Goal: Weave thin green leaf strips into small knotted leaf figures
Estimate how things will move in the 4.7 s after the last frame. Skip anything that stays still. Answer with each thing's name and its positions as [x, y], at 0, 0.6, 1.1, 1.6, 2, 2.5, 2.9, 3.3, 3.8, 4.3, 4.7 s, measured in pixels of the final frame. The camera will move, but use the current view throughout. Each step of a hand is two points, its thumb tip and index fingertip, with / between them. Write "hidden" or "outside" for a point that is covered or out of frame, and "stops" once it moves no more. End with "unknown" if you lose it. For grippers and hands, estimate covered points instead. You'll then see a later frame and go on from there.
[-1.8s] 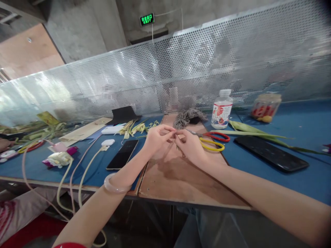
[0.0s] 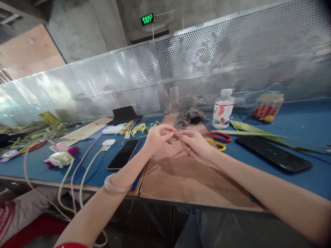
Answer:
thin green leaf strip: [174, 139] [174, 138] [174, 139] [175, 140] [174, 143] [176, 151] [178, 150] [177, 149] [177, 139] [176, 139] [175, 142]
left hand: [175, 133]/[176, 132] [174, 133]/[174, 130] [174, 132]/[175, 131] [177, 138]/[177, 135] [174, 139]/[177, 137] [173, 146]/[172, 150] [176, 157]/[174, 155] [174, 150]/[175, 148] [173, 138]/[173, 137] [168, 136]/[168, 136] [169, 139]/[168, 140]
right hand: [177, 136]/[175, 138] [179, 138]/[176, 138] [181, 139]/[179, 139] [182, 138]/[179, 137] [181, 140]/[180, 141] [182, 149]/[179, 149] [183, 148]/[179, 149] [182, 146]/[183, 148] [184, 143]/[184, 143] [181, 150]/[181, 150] [181, 154]/[181, 156]

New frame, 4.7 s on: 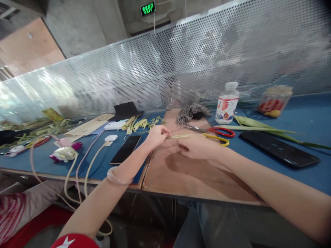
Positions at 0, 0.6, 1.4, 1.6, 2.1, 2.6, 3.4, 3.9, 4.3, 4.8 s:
left hand: [170, 135]/[170, 135] [175, 135]/[173, 134] [175, 135]/[175, 133] [176, 135]/[176, 132] [176, 136]/[177, 134] [177, 136]/[178, 134] [177, 133]/[178, 132] [177, 133]/[176, 131] stops
right hand: [183, 150]/[183, 151] [179, 139]/[175, 136] [178, 134]/[175, 132] [177, 136]/[176, 129] [177, 135]/[177, 135] [176, 138]/[177, 133] [176, 135]/[177, 131] [177, 135]/[178, 133] [176, 136]/[178, 135] [178, 132]/[178, 134]

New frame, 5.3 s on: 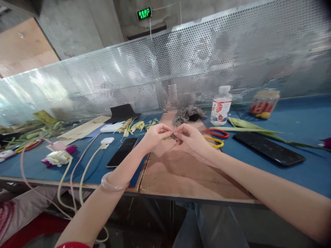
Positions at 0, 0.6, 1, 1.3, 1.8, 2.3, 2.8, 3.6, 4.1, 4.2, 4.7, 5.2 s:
right hand: [174, 133]/[177, 135] [176, 133]/[176, 136] [176, 133]/[178, 134] [177, 131]/[178, 133] [177, 132]/[177, 133] [176, 134]/[175, 136] [174, 134]/[175, 136] [174, 135]/[175, 137] [173, 135]/[176, 138] [174, 136]/[176, 138] [176, 139]/[176, 142] [178, 144]/[176, 145]

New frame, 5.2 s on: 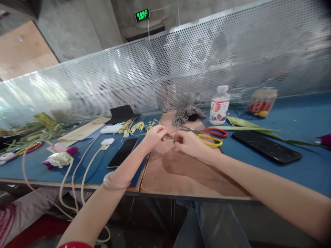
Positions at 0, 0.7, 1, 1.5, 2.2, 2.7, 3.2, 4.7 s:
thin green leaf strip: [170, 137] [170, 140] [171, 140] [177, 138] [172, 138] [174, 143] [172, 140] [175, 130]
left hand: [169, 130]/[168, 134] [168, 132]/[167, 136] [169, 131]/[168, 135] [175, 148]/[172, 150] [171, 145]/[170, 142] [170, 148]/[173, 144] [175, 144]/[174, 142] [170, 129]/[172, 129]
right hand: [177, 144]/[176, 144] [175, 144]/[178, 145] [178, 142]/[176, 143] [177, 145]/[179, 147] [175, 144]/[177, 150] [175, 142]/[176, 147] [176, 140]/[177, 144] [180, 131]/[178, 138]

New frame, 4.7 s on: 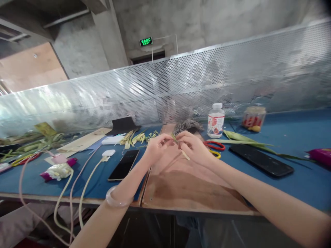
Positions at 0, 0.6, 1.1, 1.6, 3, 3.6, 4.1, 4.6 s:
right hand: [182, 144]/[180, 151] [184, 145]/[184, 147] [181, 144]/[178, 138] [181, 144]/[176, 145] [183, 142]/[182, 147] [183, 142]/[184, 147] [178, 141]/[177, 144] [178, 141]/[176, 142]

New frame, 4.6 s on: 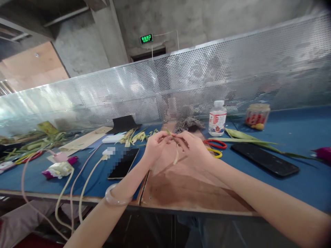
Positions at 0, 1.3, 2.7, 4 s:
thin green leaf strip: [175, 143] [184, 137] [177, 142] [185, 159]
left hand: [172, 136]/[174, 137] [175, 139]/[177, 140] [170, 138]/[168, 138] [175, 152]/[176, 155]
right hand: [178, 140]/[175, 141] [176, 137]/[177, 147] [175, 141]/[173, 144] [183, 156]/[179, 156]

